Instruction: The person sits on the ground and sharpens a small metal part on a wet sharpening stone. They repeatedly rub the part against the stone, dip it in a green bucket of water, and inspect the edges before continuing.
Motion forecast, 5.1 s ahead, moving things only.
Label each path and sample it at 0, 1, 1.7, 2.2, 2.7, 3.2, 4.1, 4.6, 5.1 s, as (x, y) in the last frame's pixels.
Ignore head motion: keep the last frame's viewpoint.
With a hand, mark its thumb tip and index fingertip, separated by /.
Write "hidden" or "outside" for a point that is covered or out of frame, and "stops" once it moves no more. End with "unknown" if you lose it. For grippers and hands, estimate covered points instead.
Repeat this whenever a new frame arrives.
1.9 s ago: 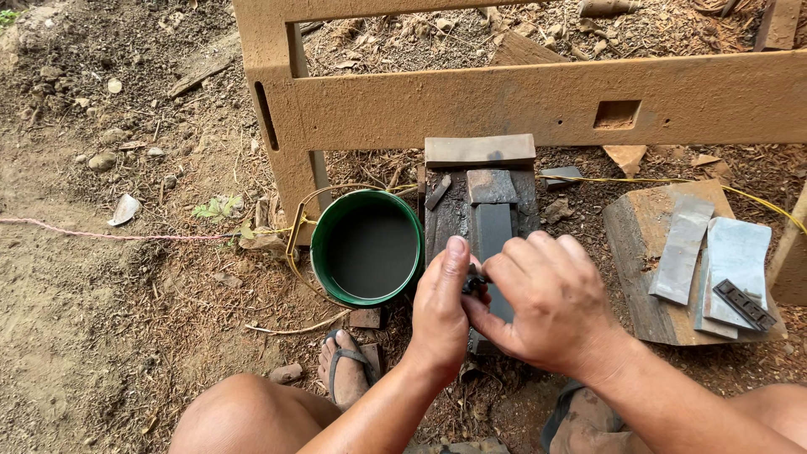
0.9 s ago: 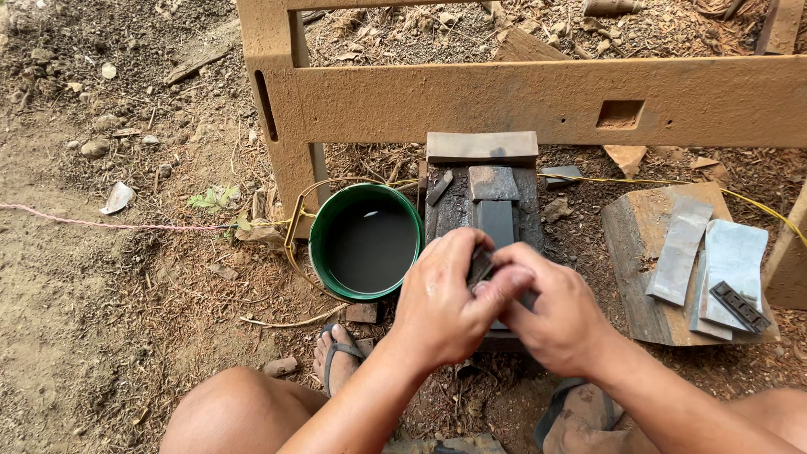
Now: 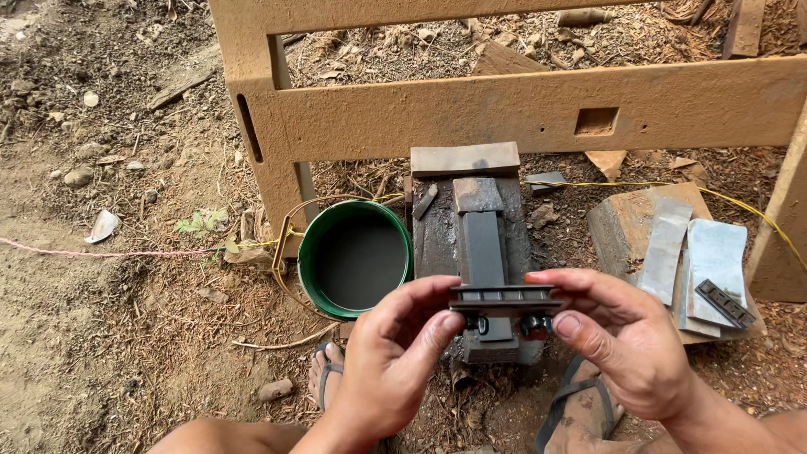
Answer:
metal blade holder with wing nuts: (504, 306) (505, 304) (507, 305) (507, 307) (506, 328) (504, 334) (495, 309) (496, 306) (565, 263)
left hand: (451, 314)/(455, 279) (454, 321)/(453, 285) (458, 323)/(456, 287) (458, 323)/(457, 289) (468, 344)/(459, 276) (480, 356)/(466, 296) (461, 319)/(467, 303) (446, 289)/(460, 310) (362, 255)/(351, 236)
right hand: (566, 318)/(535, 279) (562, 314)/(535, 279) (565, 316)/(536, 280) (567, 319)/(539, 282) (536, 363)/(550, 316) (531, 363)/(572, 313) (546, 317)/(525, 283) (518, 334)/(508, 300) (580, 294)/(583, 255)

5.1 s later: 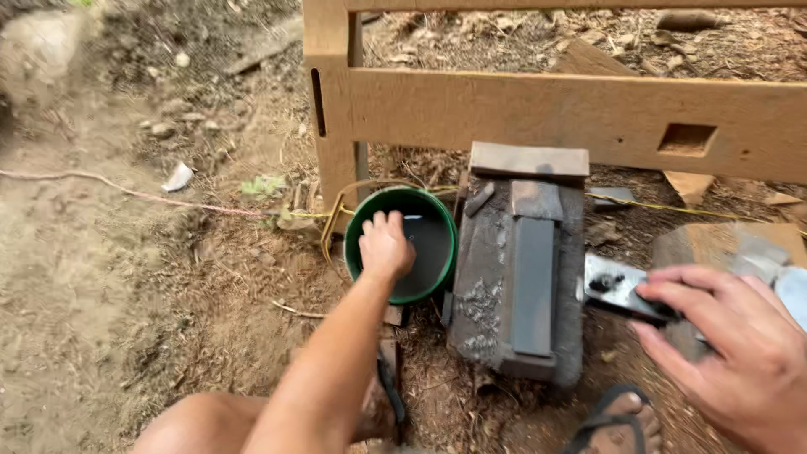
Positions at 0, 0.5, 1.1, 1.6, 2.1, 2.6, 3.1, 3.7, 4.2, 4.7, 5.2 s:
metal blade holder with wing nuts: (627, 289) (605, 322) (524, 301) (528, 296) (530, 266) (544, 349) (548, 273) (542, 348) (552, 256) (542, 315) (535, 321)
left hand: (407, 243)/(399, 222) (465, 228)/(467, 235) (513, 319)/(508, 289) (508, 319)/(507, 290) (509, 300)/(506, 275) (530, 334)/(530, 310) (531, 295)/(531, 273) (531, 318)/(532, 294) (530, 288)/(532, 267) (528, 313)/(529, 288) (520, 313)/(520, 288)
right hand: (639, 325)/(651, 284) (608, 348)/(612, 315) (534, 318)/(541, 290) (541, 314)/(545, 290) (541, 301)/(544, 278) (550, 332)/(562, 304) (551, 302)/(565, 278) (543, 326)/(557, 302) (546, 292)/(564, 274) (537, 318)/(556, 298) (542, 319)/(551, 294)

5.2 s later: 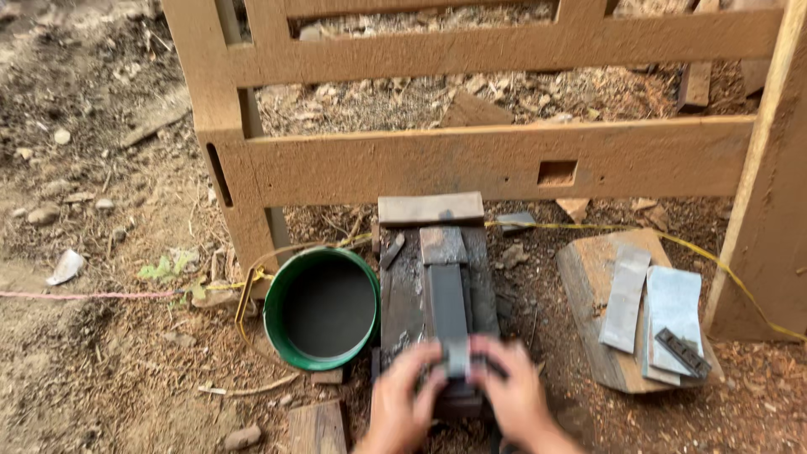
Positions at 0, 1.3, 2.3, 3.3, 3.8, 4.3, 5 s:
metal blade holder with wing nuts: (456, 359) (450, 371) (452, 358) (446, 289) (451, 372) (449, 334) (464, 366)
left hand: (440, 356)/(436, 332) (435, 362)/(428, 338) (438, 360)/(431, 338) (432, 334)/(425, 314) (440, 365)/(431, 339) (437, 345)/(428, 324) (448, 353)/(445, 331)
right hand: (465, 354)/(469, 328) (465, 353)/(459, 329) (465, 352)/(462, 327) (466, 316)/(462, 296) (465, 354)/(461, 330) (465, 335)/(461, 311) (463, 361)/(473, 332)

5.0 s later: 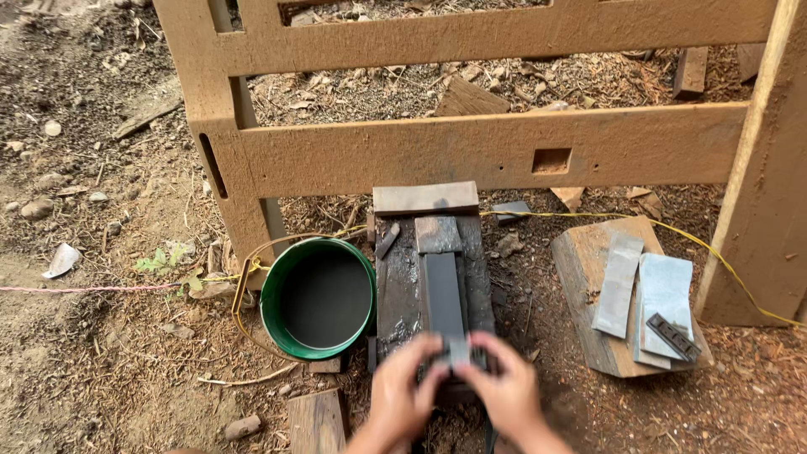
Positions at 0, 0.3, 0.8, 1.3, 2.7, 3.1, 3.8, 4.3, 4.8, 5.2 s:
metal blade holder with wing nuts: (458, 353) (460, 366) (456, 295) (456, 310) (452, 275) (441, 286) (440, 273) (443, 316) (448, 361) (445, 355)
left hand: (442, 340)/(439, 319) (445, 347)/(440, 323) (441, 321)/(436, 300) (442, 327)/(437, 305) (436, 308)/(431, 284) (429, 323)/(421, 303) (427, 314)/(420, 292) (430, 336)/(423, 315) (436, 350)/(428, 329) (434, 346)/(426, 325)
right hand: (458, 348)/(467, 320) (458, 341)/(468, 315) (456, 313)/(468, 291) (458, 331)/(468, 308) (454, 307)/(464, 290) (453, 310)/(457, 292) (454, 307)/(455, 285) (459, 332)/(457, 308) (462, 342)/(457, 319) (457, 341)/(454, 320)

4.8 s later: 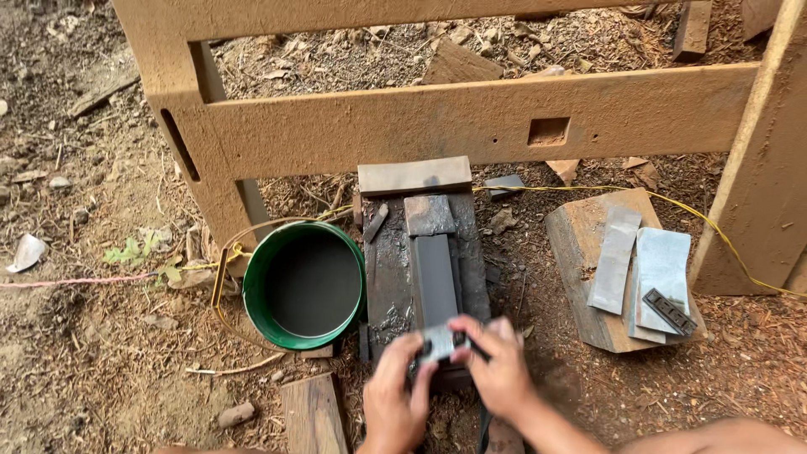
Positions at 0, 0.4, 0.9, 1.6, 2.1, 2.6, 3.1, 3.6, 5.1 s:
metal blade holder with wing nuts: (440, 343) (437, 337) (431, 255) (435, 303) (428, 250) (435, 326) (438, 318) (429, 248) (445, 248)
left hand: (427, 333)/(418, 313) (425, 329)/(416, 308) (421, 294)/(410, 275) (424, 312)/(412, 293) (422, 296)/(411, 277) (426, 326)/(413, 308) (428, 320)/(420, 298) (419, 292)/(410, 275) (434, 293)/(427, 273)
right hand: (454, 322)/(449, 299) (449, 321)/(446, 300) (450, 284)/(445, 263) (450, 304)/(445, 281) (449, 283)/(445, 261) (445, 318)/(444, 294) (455, 313)/(448, 290) (449, 287)/(444, 266) (450, 289)/(458, 265)

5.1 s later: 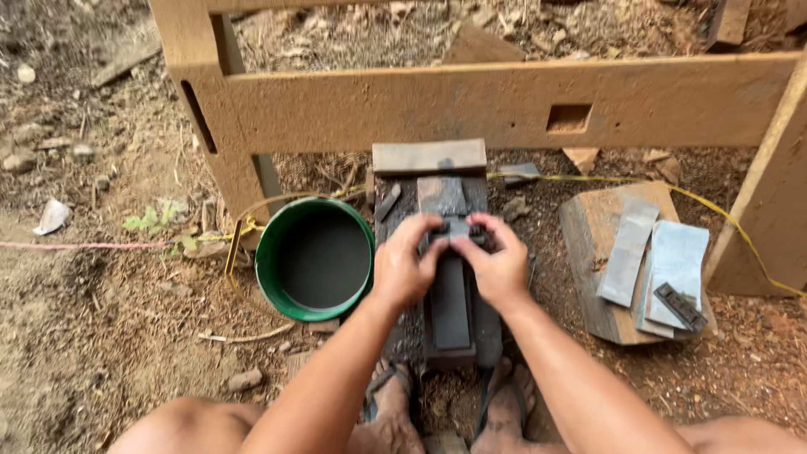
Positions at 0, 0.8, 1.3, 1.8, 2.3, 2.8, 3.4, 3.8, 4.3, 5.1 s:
metal blade holder with wing nuts: (456, 230) (457, 240) (456, 320) (449, 306) (443, 238) (442, 267) (437, 237) (439, 243) (437, 268) (435, 273)
left hand: (443, 273)/(438, 254) (440, 275)/(435, 255) (442, 312)/(436, 291) (434, 307)/(429, 285) (430, 278)/(422, 257) (430, 289)/(420, 268) (424, 269)/(416, 253) (428, 285)/(419, 268) (426, 291)/(417, 276) (427, 293)/(415, 276)
right hand: (459, 271)/(469, 248) (458, 275)/(467, 254) (454, 307)/(465, 284) (459, 303)/(457, 283) (459, 274)/(457, 251) (455, 284)/(454, 261) (455, 259)/(454, 239) (457, 275)/(449, 252) (453, 286)/(451, 263) (454, 286)/(453, 261)

